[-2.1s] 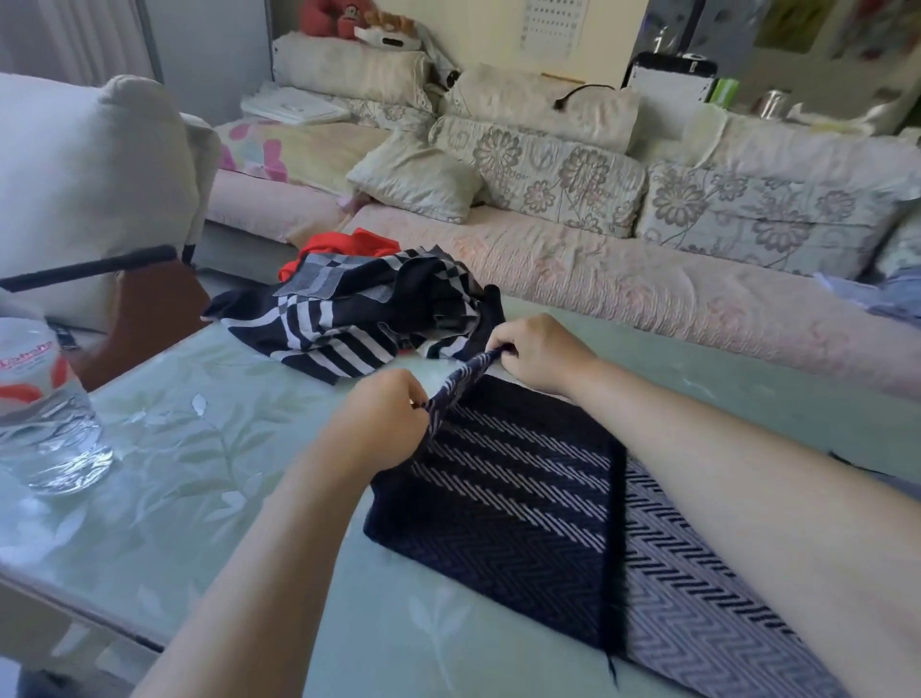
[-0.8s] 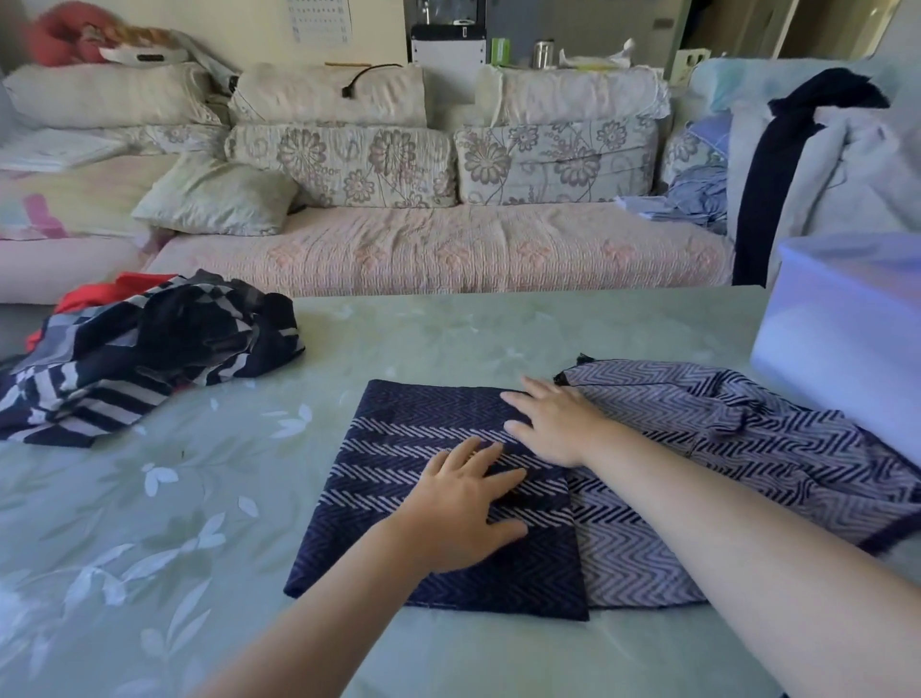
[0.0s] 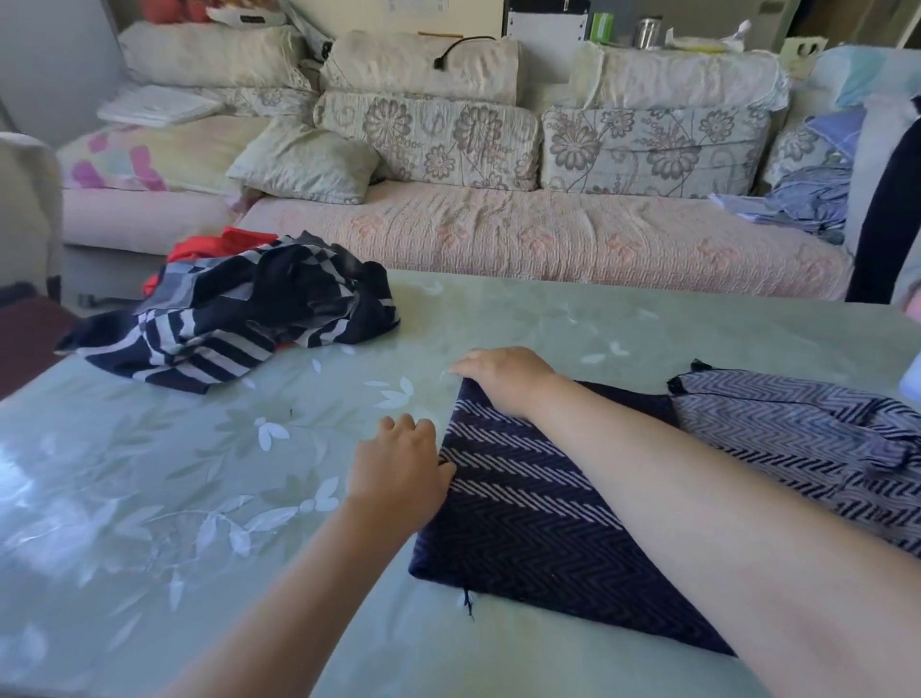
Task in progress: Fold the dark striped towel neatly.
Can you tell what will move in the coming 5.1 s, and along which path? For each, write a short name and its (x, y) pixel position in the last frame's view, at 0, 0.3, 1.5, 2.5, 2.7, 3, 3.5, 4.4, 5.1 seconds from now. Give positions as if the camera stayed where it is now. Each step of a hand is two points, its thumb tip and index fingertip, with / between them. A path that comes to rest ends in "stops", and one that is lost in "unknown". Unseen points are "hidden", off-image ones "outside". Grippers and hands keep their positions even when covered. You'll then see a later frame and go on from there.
dark navy striped towel: (655, 496) (627, 489) (504, 473) (504, 471) (525, 468) (568, 467) (595, 480) (602, 480) (631, 475)
left hand: (454, 452)/(431, 434) (440, 447)/(427, 447) (418, 435)/(416, 407) (663, 454)/(659, 432) (832, 521)/(798, 478) (859, 520)/(877, 507) (780, 454)/(785, 431) (780, 463)/(779, 458) (791, 390)/(794, 394)
right hand: (495, 376)/(448, 371) (472, 353)/(458, 366) (437, 404)/(435, 379) (847, 448)/(782, 439) (918, 485)/(834, 462) outside outside/(871, 415) (894, 476)/(865, 478) outside

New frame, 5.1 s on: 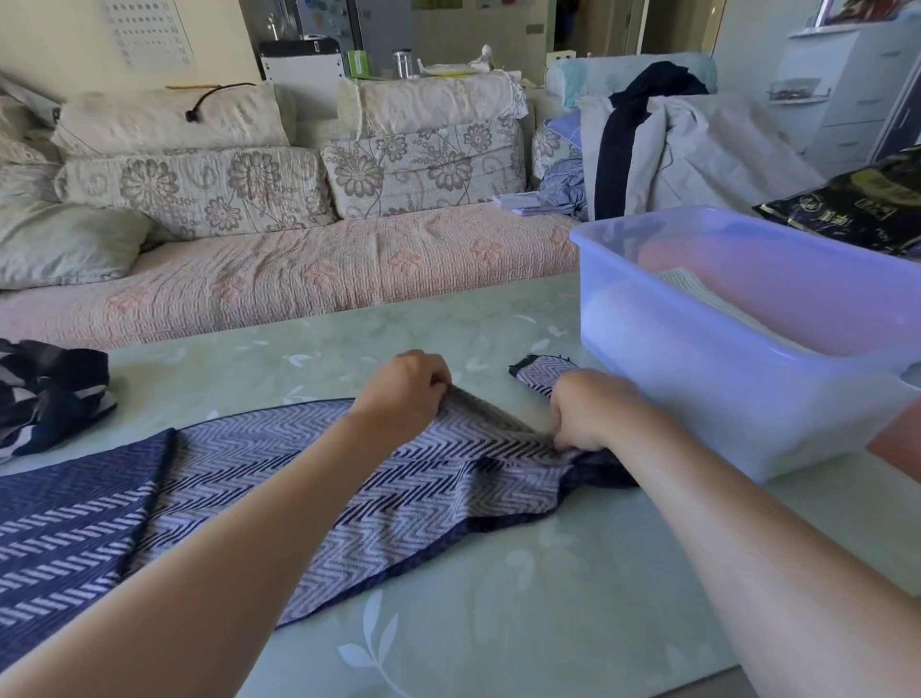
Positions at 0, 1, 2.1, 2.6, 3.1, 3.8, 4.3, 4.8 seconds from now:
dark navy striped towel: (288, 511) (283, 513) (272, 525) (271, 529) (162, 559) (93, 591) (290, 520) (412, 480)
left hand: (437, 380)/(445, 382) (544, 488)/(545, 496) (473, 524)/(464, 471) (132, 529)/(150, 499) outside outside (167, 491)/(165, 497) (369, 489)/(366, 478)
right hand: (568, 436)/(564, 429) (581, 457)/(594, 461) (472, 423)/(480, 393) (215, 497)/(235, 461) outside (3, 446)/outside (282, 378)/(261, 392) (407, 394)/(376, 392)

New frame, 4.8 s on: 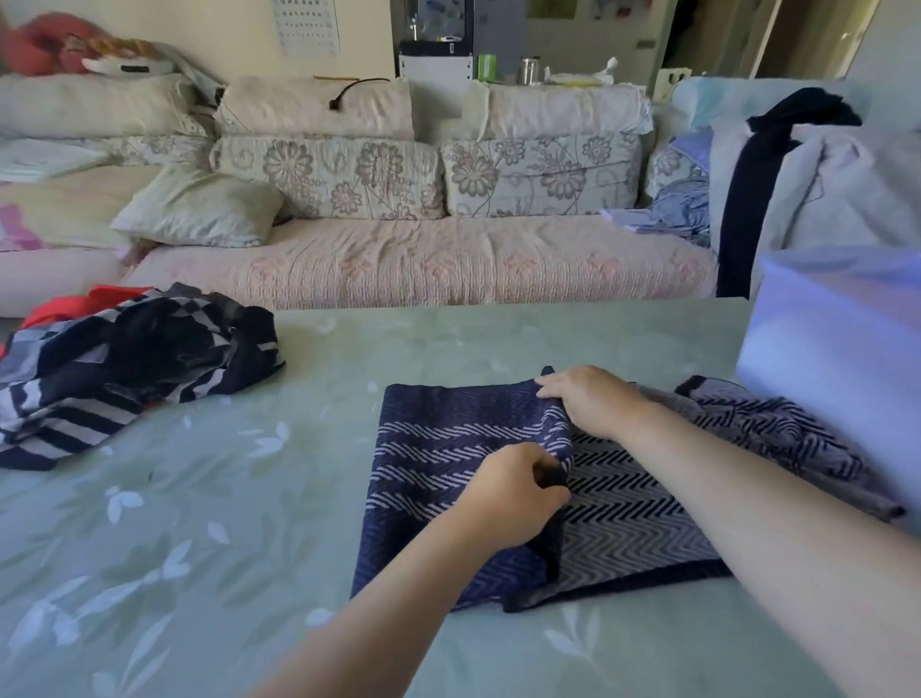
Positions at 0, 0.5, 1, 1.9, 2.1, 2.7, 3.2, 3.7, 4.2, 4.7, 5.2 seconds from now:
dark navy striped towel: (583, 482) (602, 490) (548, 489) (428, 490) (371, 488) (398, 478) (396, 477) (396, 501) (395, 500) (424, 492) (425, 503)
left hand: (572, 484)/(562, 473) (476, 492)/(456, 439) (370, 517)/(363, 454) (241, 468)/(238, 461) (146, 476)/(154, 454) (254, 495)/(234, 453) (417, 564)/(419, 521) (442, 598)/(452, 599) (558, 470)/(579, 465) (624, 450)/(635, 442) (648, 477)/(625, 497)
right hand: (573, 396)/(535, 389) (516, 462)/(508, 419) (424, 446)/(424, 410) (308, 375)/(298, 378) (244, 385)/(223, 359) (318, 445)/(333, 406) (470, 531)/(468, 512) (515, 614)/(509, 596) (696, 451)/(642, 425) (725, 478)/(671, 428) (712, 562)/(735, 550)

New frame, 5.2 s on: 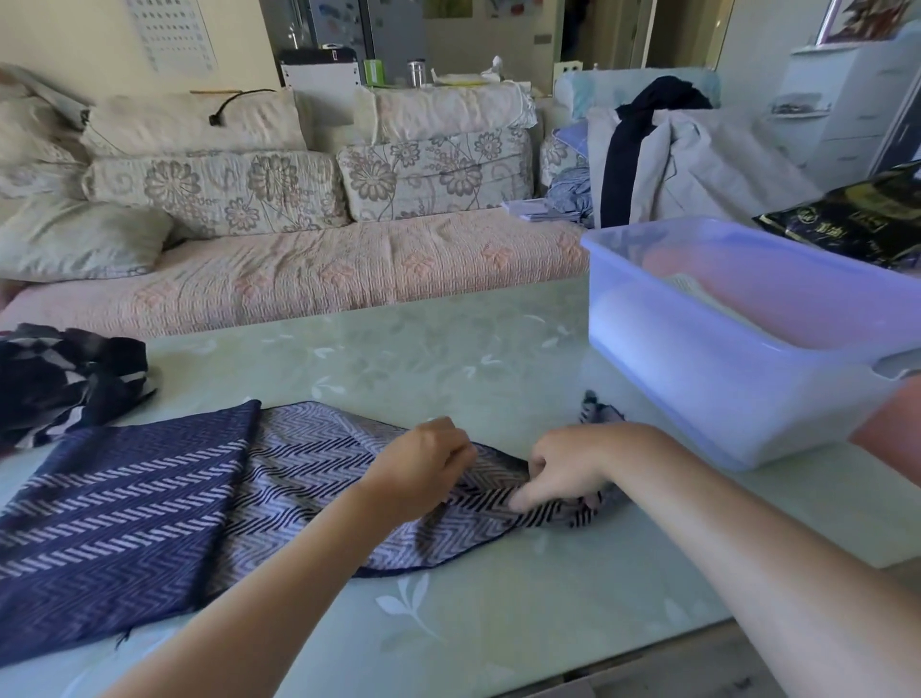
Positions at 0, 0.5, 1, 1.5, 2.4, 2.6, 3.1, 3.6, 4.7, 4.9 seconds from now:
dark navy striped towel: (273, 504) (295, 491) (320, 478) (315, 477) (389, 466) (383, 465) (299, 485) (236, 511) (247, 517) (250, 513)
left hand: (474, 446)/(457, 466) (486, 410)/(489, 410) (484, 390)/(492, 359) (553, 451)/(551, 452) (586, 389)/(605, 391) (573, 388)/(582, 394) (445, 358)/(454, 352) (257, 463)/(285, 460) (295, 449)/(294, 445) (260, 396)/(262, 398)
right hand: (519, 509)/(549, 496) (553, 432)/(550, 435) (557, 400)/(531, 386) (573, 430)/(566, 433) (617, 427)/(619, 399) (616, 416)/(625, 416) (462, 368)/(472, 355) (353, 441)/(340, 436) (405, 402)/(394, 400) (404, 393)/(406, 379)

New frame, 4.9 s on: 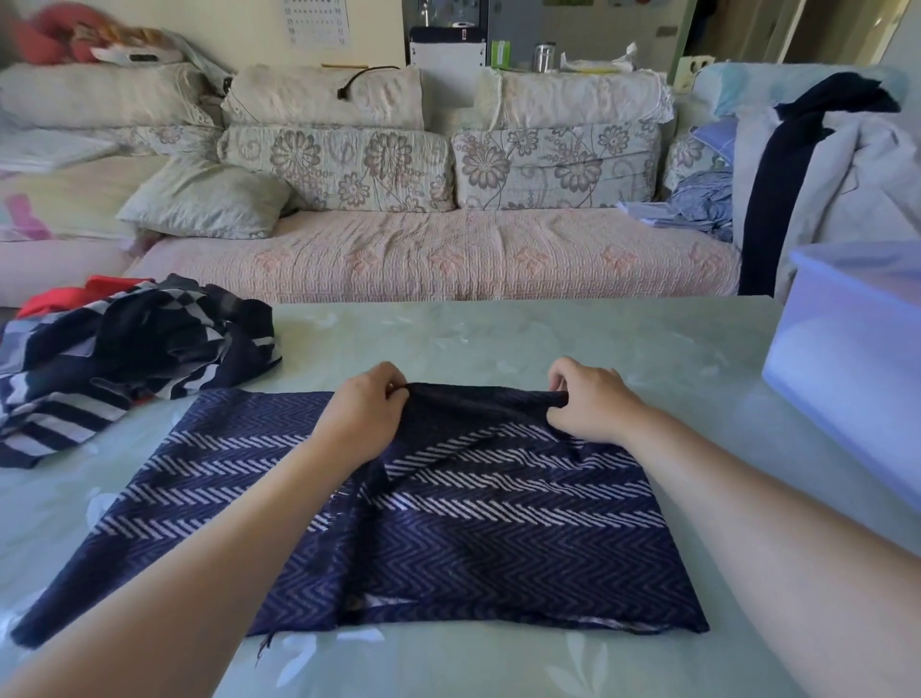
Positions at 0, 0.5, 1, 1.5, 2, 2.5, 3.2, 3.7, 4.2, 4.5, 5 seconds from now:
dark navy striped towel: (371, 511) (381, 511) (364, 514) (350, 527) (353, 536) (345, 547) (371, 515) (384, 512) (373, 509) stops
left hand: (403, 387)/(404, 390) (410, 397)/(407, 394) (406, 436)/(410, 434) (376, 570)/(407, 550) (387, 577)/(369, 591) (444, 556)/(420, 580) (395, 405)/(400, 392) (401, 385)/(398, 387) (482, 418)/(478, 390) (477, 431)/(457, 392) (492, 433)/(488, 397)
right hand: (552, 408)/(556, 392) (549, 387)/(556, 389) (509, 437)/(499, 438) (474, 566)/(470, 528) (559, 569)/(496, 504) (636, 597)/(593, 537) (573, 396)/(564, 381) (581, 392)/(592, 397) (522, 397)/(511, 379) (538, 422)/(539, 390) (591, 447)/(590, 410)

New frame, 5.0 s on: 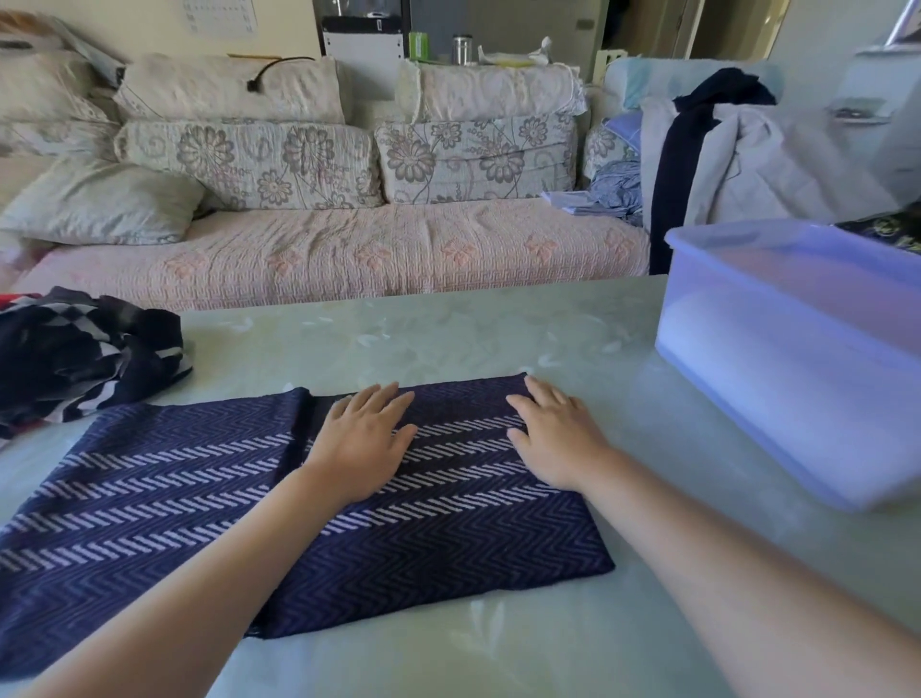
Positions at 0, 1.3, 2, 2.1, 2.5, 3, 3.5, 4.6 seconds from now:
dark navy striped towel: (295, 511) (279, 500) (217, 519) (219, 521) (227, 517) (224, 516) (191, 517) (160, 528)
left hand: (413, 420)/(410, 386) (398, 370)/(417, 365) (324, 405)/(340, 385) (336, 439)/(335, 399) (334, 508)/(331, 446) (379, 539)/(455, 532) (336, 533)/(375, 537) (137, 539)/(143, 486)
right hand: (509, 424)/(510, 389) (447, 472)/(464, 457) (335, 469)/(335, 450) (341, 487)/(343, 437) (362, 476)/(364, 430) (440, 404)/(406, 392) (401, 379)/(390, 389) (214, 445)/(216, 408)

